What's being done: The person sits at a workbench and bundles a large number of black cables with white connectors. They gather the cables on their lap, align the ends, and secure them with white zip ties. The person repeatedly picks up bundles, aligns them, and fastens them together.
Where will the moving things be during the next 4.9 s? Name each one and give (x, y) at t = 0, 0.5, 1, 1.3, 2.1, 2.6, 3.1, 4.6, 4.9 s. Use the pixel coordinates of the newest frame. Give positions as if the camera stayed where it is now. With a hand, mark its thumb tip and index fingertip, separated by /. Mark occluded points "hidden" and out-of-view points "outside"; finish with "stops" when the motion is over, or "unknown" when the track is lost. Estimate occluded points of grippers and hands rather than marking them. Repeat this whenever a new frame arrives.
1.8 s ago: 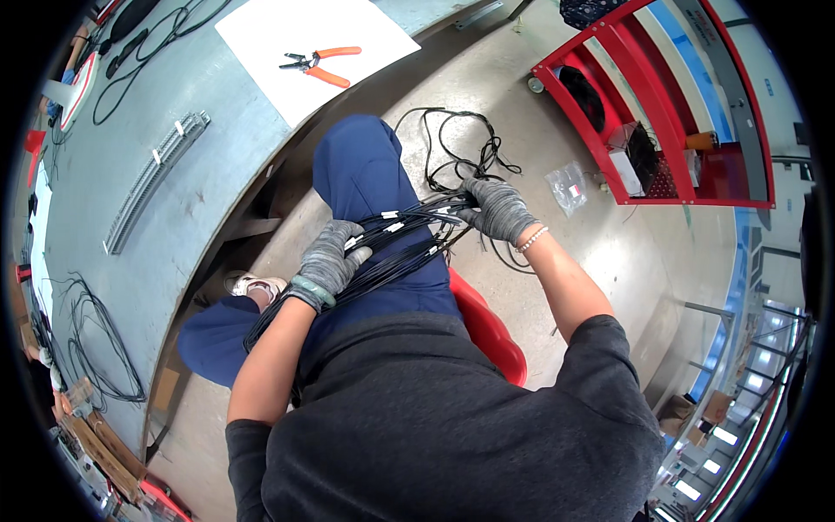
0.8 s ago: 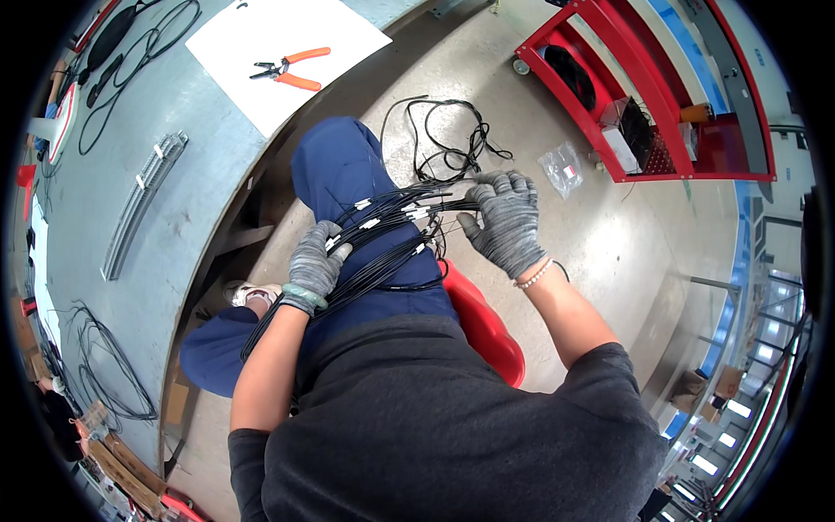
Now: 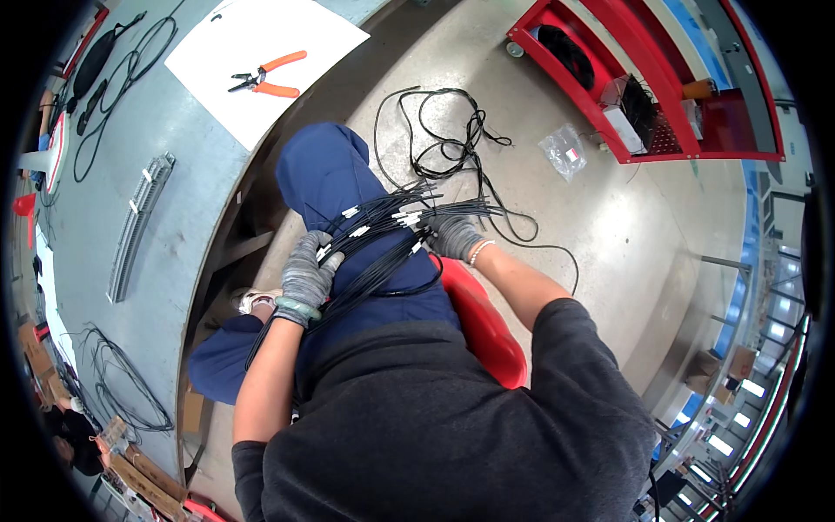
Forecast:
small bunch of black cables with white labels: (325, 251) (327, 251) (327, 253) (325, 240) (321, 190) (284, 194) (191, 196) (174, 235) (179, 234)
large bundle of black cables with white labels: (374, 256) (372, 245) (369, 246) (370, 235) (335, 283) stops
left hand: (340, 257)/(329, 243) (340, 259)/(329, 241) (341, 264)/(330, 242) (389, 287)/(382, 266) (299, 237)/(312, 232) (280, 250)/(296, 242) (192, 229)/(190, 201) (159, 266)/(162, 235) (164, 269)/(171, 240)
right hand: (428, 239)/(420, 225) (454, 239)/(463, 244) (452, 236)/(461, 241) (450, 238)/(459, 246) (475, 181)/(474, 168) (289, 159)/(288, 166) (206, 225)/(211, 212) (199, 251)/(190, 229) (192, 236)/(193, 224)

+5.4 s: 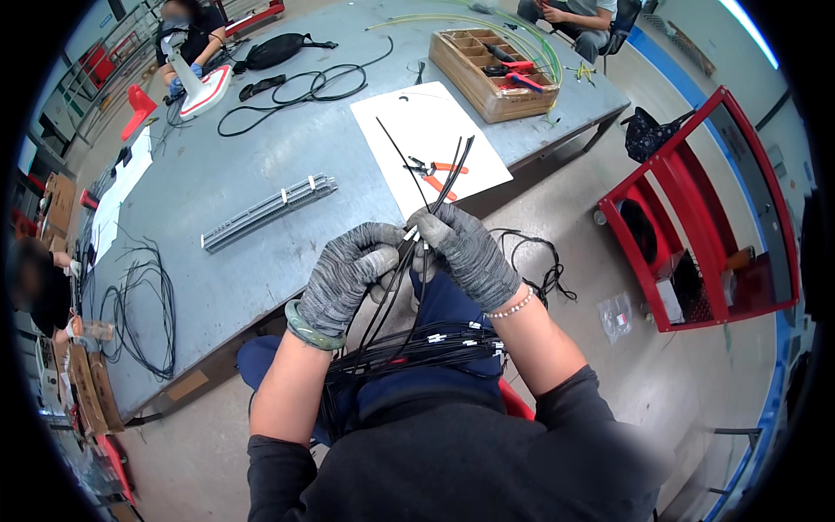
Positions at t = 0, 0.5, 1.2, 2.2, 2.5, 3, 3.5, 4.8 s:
small bunch of black cables with white labels: (410, 243) (408, 243) (427, 252) (403, 237) (393, 234) (395, 231) (396, 232) (404, 237)
left hand: (393, 256)/(402, 246) (387, 252)/(393, 245) (410, 270)/(411, 253) (398, 247)/(398, 240) (387, 242)/(387, 234) (384, 245)/(384, 235) (389, 245)/(386, 235) (394, 249)/(395, 243)
right hand: (419, 219)/(410, 232) (418, 220)/(409, 230) (431, 240)/(415, 226) (420, 233)/(409, 225) (403, 270)/(412, 255) (409, 256)/(412, 244) (406, 251)/(407, 242) (409, 261)/(413, 248)

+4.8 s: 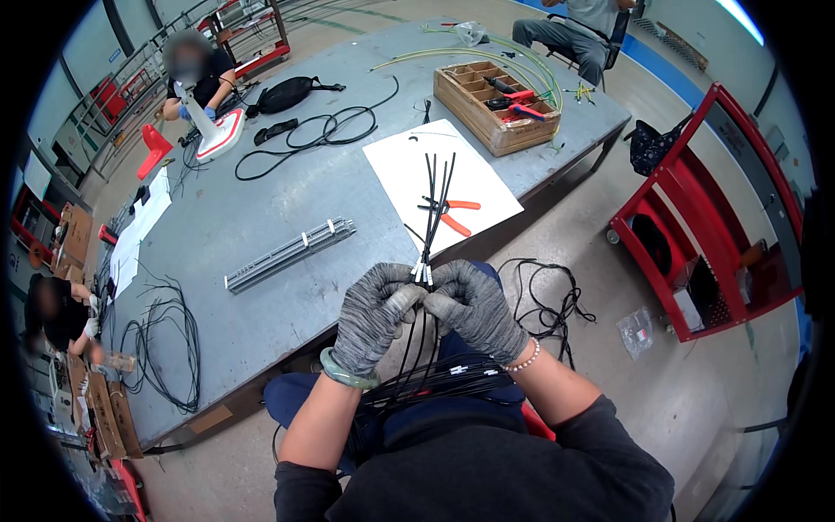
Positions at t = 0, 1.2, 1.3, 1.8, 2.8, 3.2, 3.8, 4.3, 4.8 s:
small bunch of black cables with white labels: (423, 277) (346, 269) (348, 269) (363, 263) (383, 257) (388, 261) stops
left hand: (414, 288)/(415, 282) (341, 279)/(342, 272) (342, 278)/(343, 271) (357, 271)/(357, 270) (379, 263)/(380, 259) (381, 272)/(382, 265) stops
right hand: (428, 298)/(432, 286) (458, 259)/(461, 250) stops

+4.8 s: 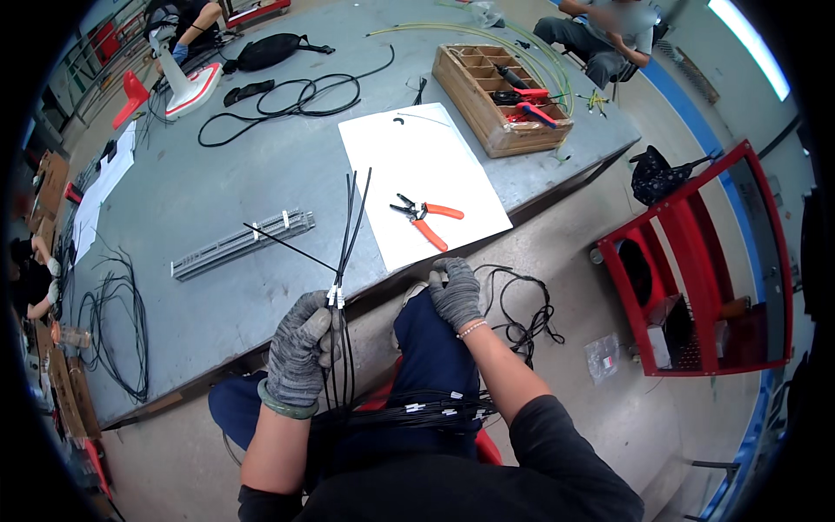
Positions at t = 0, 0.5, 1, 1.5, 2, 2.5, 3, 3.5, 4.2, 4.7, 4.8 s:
small bunch of black cables with white labels: (337, 300) (335, 299) (336, 299) (336, 306) (356, 307) (351, 304) (355, 309) stops
large bundle of black cables with white labels: (397, 412) (397, 412) (397, 412) (397, 412) (397, 412) (401, 408) (428, 418) (420, 418) (435, 421) (415, 420) (417, 421)
left hand: (323, 309)/(333, 301) (323, 311)/(331, 302) (325, 315)/(333, 301) (328, 323)/(335, 301) (341, 325)/(354, 310) (339, 322)/(349, 307) (341, 326)/(352, 312) stops
right hand: (435, 274)/(439, 265) (435, 274)/(439, 265) (436, 273)/(439, 265) (507, 320)/(513, 311) (509, 410)/(507, 419) (523, 400)/(498, 412) (513, 378)/(513, 375) (458, 401)/(461, 392) (470, 387)/(473, 380) (453, 413)/(457, 406) (455, 411)/(460, 408)

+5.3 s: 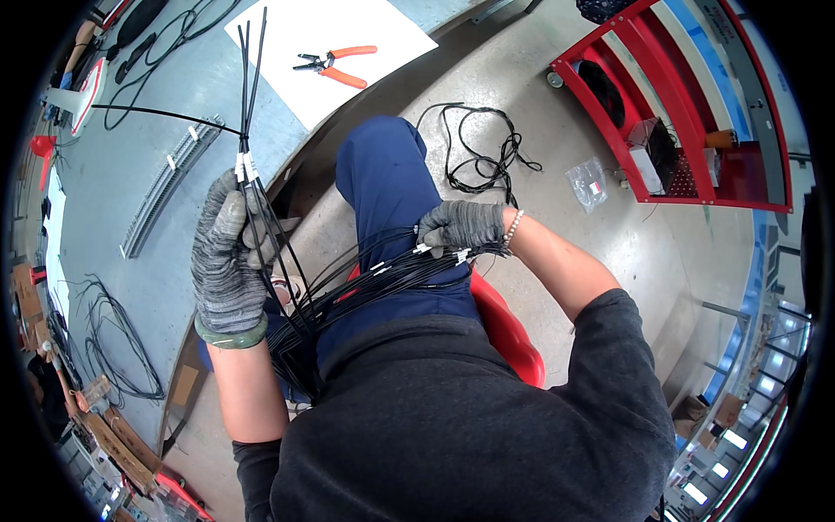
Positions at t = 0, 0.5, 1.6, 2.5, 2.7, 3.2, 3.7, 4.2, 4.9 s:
small bunch of black cables with white labels: (247, 171) (253, 169) (258, 170) (260, 171) (260, 171) (277, 173) (282, 176) (261, 185) (275, 182)
large bundle of black cables with white labels: (374, 281) (379, 279) (381, 281) (378, 282) (371, 287) (346, 303) (361, 291) stops
left hand: (239, 201)/(247, 174) (243, 194)/(254, 174) (248, 193)/(261, 171) (251, 196)/(262, 177) (248, 194)/(263, 173) (262, 201)/(272, 182) (273, 203)/(278, 181) (233, 219)/(258, 189) (254, 211)/(266, 189)
right hand: (427, 243)/(431, 253) (424, 238)/(429, 249) (476, 253)/(474, 237) (481, 243)/(483, 225) (483, 203)/(490, 194) (372, 273)/(371, 264) (289, 206)/(283, 186) (290, 199)/(283, 200) (295, 197)/(290, 200)

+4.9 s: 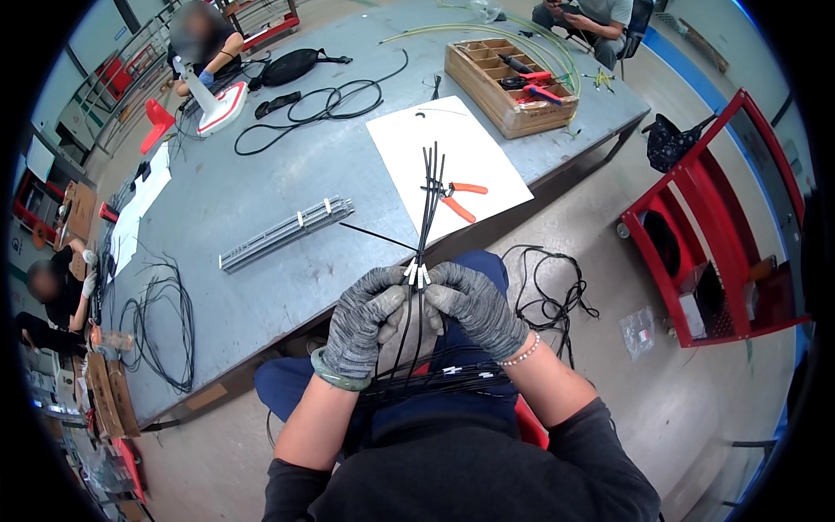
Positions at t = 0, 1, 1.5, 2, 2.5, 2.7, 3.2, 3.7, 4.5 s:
small bunch of black cables with white labels: (417, 277) (441, 278) (451, 290) (451, 289) (472, 316) (476, 307) (451, 319) (453, 329) (433, 365)
large bundle of black cables with white labels: (425, 380) (425, 380) (425, 380) (425, 380) (425, 380) (425, 380) (385, 389) (391, 381) (381, 382)
left hand: (401, 290)/(408, 279) (417, 321)/(424, 303) (402, 403)/(398, 385) (379, 401)/(380, 396) (373, 407)/(372, 399) (346, 411)/(334, 394) (353, 411)/(336, 386) (353, 405)/(346, 389) (353, 405)/(346, 398)
right hand: (429, 291)/(421, 292) (447, 279)/(440, 283) (460, 278)/(442, 275) (454, 280)/(437, 277) (434, 339)/(433, 338) (444, 338)/(442, 334) (431, 339)/(432, 337) (433, 364)/(435, 362) (413, 401)/(407, 406)

